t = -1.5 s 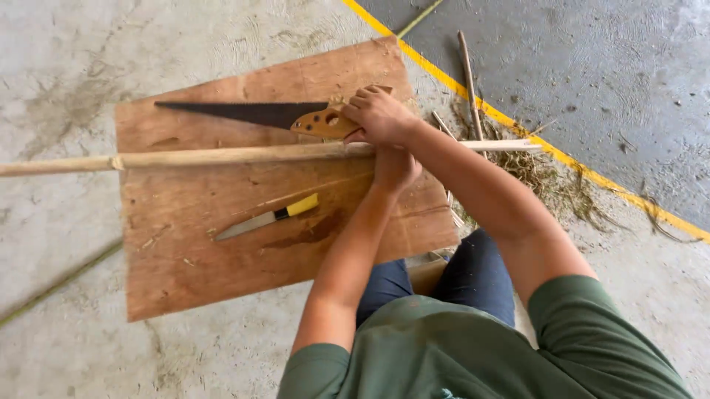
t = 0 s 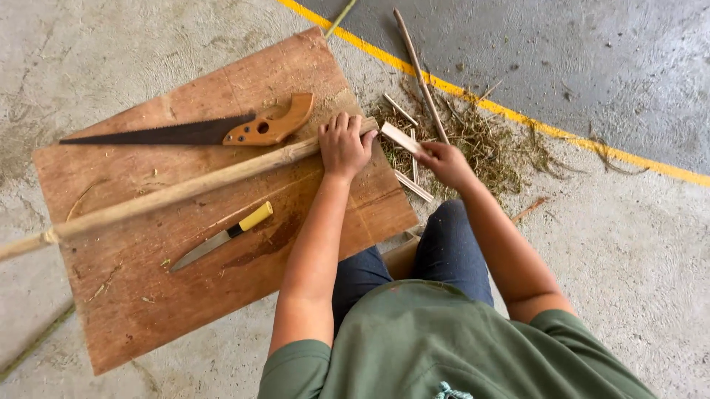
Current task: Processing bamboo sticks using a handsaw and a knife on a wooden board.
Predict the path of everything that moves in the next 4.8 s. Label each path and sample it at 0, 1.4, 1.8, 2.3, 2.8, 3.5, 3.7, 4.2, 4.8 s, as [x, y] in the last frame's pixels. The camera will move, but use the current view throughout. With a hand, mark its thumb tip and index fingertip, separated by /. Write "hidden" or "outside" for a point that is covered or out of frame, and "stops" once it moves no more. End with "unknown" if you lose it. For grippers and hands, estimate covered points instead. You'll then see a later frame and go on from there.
knife with yellow handle: [227, 234] [227, 234] [238, 236] [446, 101] [426, 110] [425, 105] [445, 96] [409, 125] [467, 81]
pale scraped bamboo stick: [183, 192] [185, 212] [186, 213] [204, 207] [210, 218] [213, 214] [219, 209] [230, 213] [237, 207]
short split bamboo offcut: [404, 140] hidden hidden [425, 184] stops
left hand: [374, 131]/[357, 121] [334, 141]/[328, 117] [345, 147]/[338, 121] [349, 141]/[341, 129] [353, 137]/[339, 129] [351, 131]/[340, 128] [352, 133]/[340, 133] [358, 138]/[344, 134] [360, 143]/[346, 139]
right hand: [415, 157]/[417, 151] [387, 125]/[386, 112] [254, 228]/[254, 226] [446, 124]/[449, 120] [423, 125]/[427, 137] [429, 119]/[428, 126] [438, 114]/[441, 125] [415, 136]/[422, 142] [454, 114]/[455, 119]

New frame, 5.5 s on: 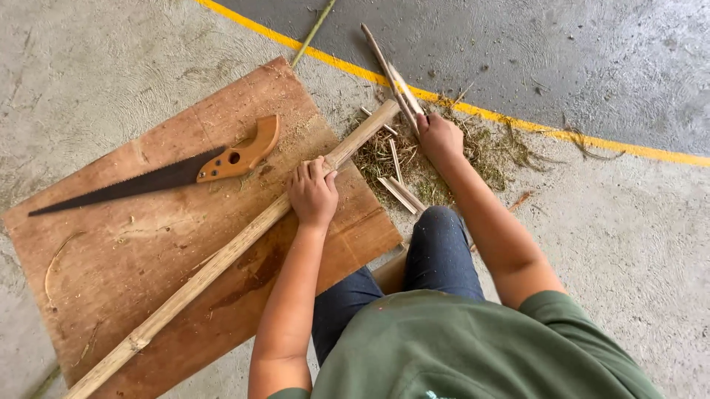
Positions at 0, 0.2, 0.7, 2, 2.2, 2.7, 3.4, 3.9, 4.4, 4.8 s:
knife with yellow handle: [416, 109] [384, 137] [425, 112] [372, 155] [448, 112] [355, 171] [391, 120] [416, 135] [410, 132] [417, 124]
right hand: [411, 124]/[414, 139] [399, 141]/[406, 149] [420, 132]/[423, 144] [384, 165]/[390, 172] [444, 124]/[441, 140] [365, 181]/[380, 185] [394, 141]/[403, 153] [416, 154]/[425, 160] [410, 140]/[420, 149] [415, 142]/[422, 160]

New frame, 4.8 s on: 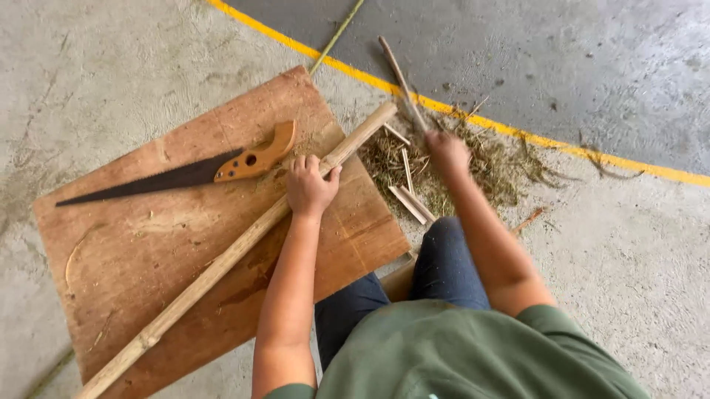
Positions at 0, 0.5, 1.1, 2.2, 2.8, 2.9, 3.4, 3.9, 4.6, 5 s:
knife with yellow handle: [425, 129] [382, 139] [415, 110] [353, 175] [373, 149] [419, 103] [407, 122] [370, 140] [359, 172] [385, 140]
pale scraped bamboo stick: [233, 254] [231, 253] [230, 254] [252, 254] [262, 250] [258, 247] [259, 253] [264, 252] [274, 239] [280, 236]
left hand: [339, 165]/[319, 166] [337, 164]/[320, 156] [339, 165]/[325, 159] [335, 184]/[322, 175] [335, 179]/[321, 172] [337, 183]/[323, 175] [336, 183]/[322, 175] [337, 185]/[326, 175] [342, 174]/[330, 164] [343, 172]/[330, 164]
right hand: [422, 146]/[429, 164] [405, 140]/[413, 151] [421, 121]/[423, 136] [366, 187]/[381, 185] [392, 155]/[394, 167] [420, 124]/[424, 139] [421, 136]/[427, 141] [384, 155]/[397, 158] [383, 171]/[393, 174] [394, 150]/[408, 155]

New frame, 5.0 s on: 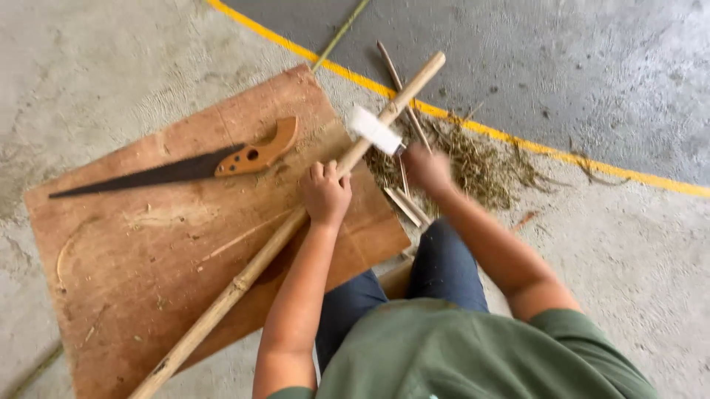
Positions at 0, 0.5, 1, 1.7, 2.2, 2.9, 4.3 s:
knife with yellow handle: [388, 141] [360, 162] [354, 167] [377, 121] [372, 117] [410, 108] [401, 124]
pale scraped bamboo stick: [283, 234] [294, 233] [297, 231] [300, 220] [303, 222] [306, 222] [285, 218]
left hand: [347, 170]/[334, 163] [349, 174]/[337, 166] [350, 173]/[339, 167] [353, 169]/[343, 162] [352, 166]/[343, 161] [352, 166]/[343, 159] [332, 169]/[323, 160]
right hand: [397, 151]/[411, 156] [386, 148]/[392, 155] [391, 126]/[402, 126] [406, 113]/[420, 121] [381, 137]/[397, 150] [402, 131]/[419, 133] [406, 137]/[413, 145]

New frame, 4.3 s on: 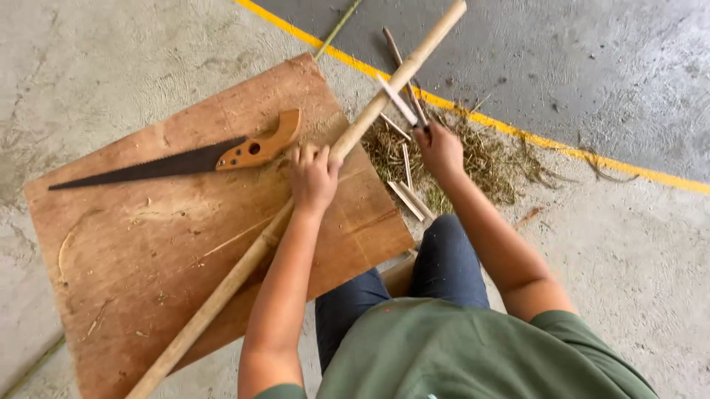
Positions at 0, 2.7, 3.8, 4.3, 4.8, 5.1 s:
knife with yellow handle: [410, 117] [508, 237] [498, 226] [474, 232] [530, 241] [531, 236]
brownish bamboo stick with split end: [417, 106] [417, 106] [475, 189] [462, 191] [515, 211] [504, 213]
right hand: [415, 131]/[421, 139] [500, 241]/[504, 243] [495, 241]/[506, 233] [468, 242]/[477, 242] [522, 262]/[532, 250] [528, 258]/[541, 231]

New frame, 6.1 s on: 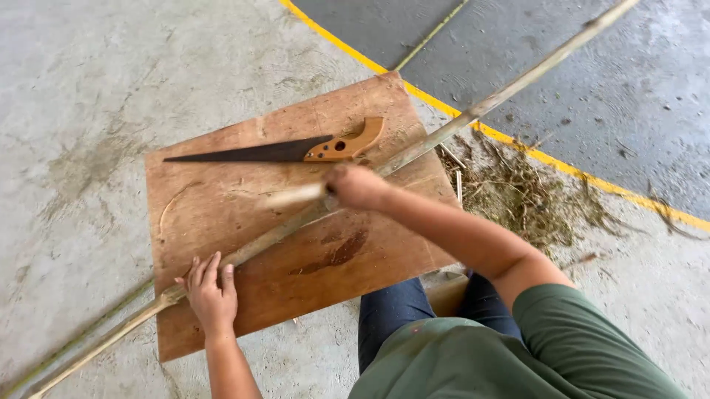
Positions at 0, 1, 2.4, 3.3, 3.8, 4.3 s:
knife with yellow handle: [314, 192] [384, 150] [442, 161] [521, 112] [527, 110] [553, 150]
brownish bamboo stick with split end: [344, 195] [360, 161] [348, 198] [344, 164] [354, 164] [351, 163]
left hand: [226, 266]/[213, 253] [355, 176]/[345, 158] [418, 189]/[416, 168] [404, 154]/[400, 145] [413, 155]/[400, 142] [413, 151]/[400, 140]
right hand: [334, 190]/[331, 185] [400, 158]/[399, 144] [455, 171]/[450, 146] [525, 123]/[523, 109] [527, 119]/[531, 109] [543, 142]/[547, 143]

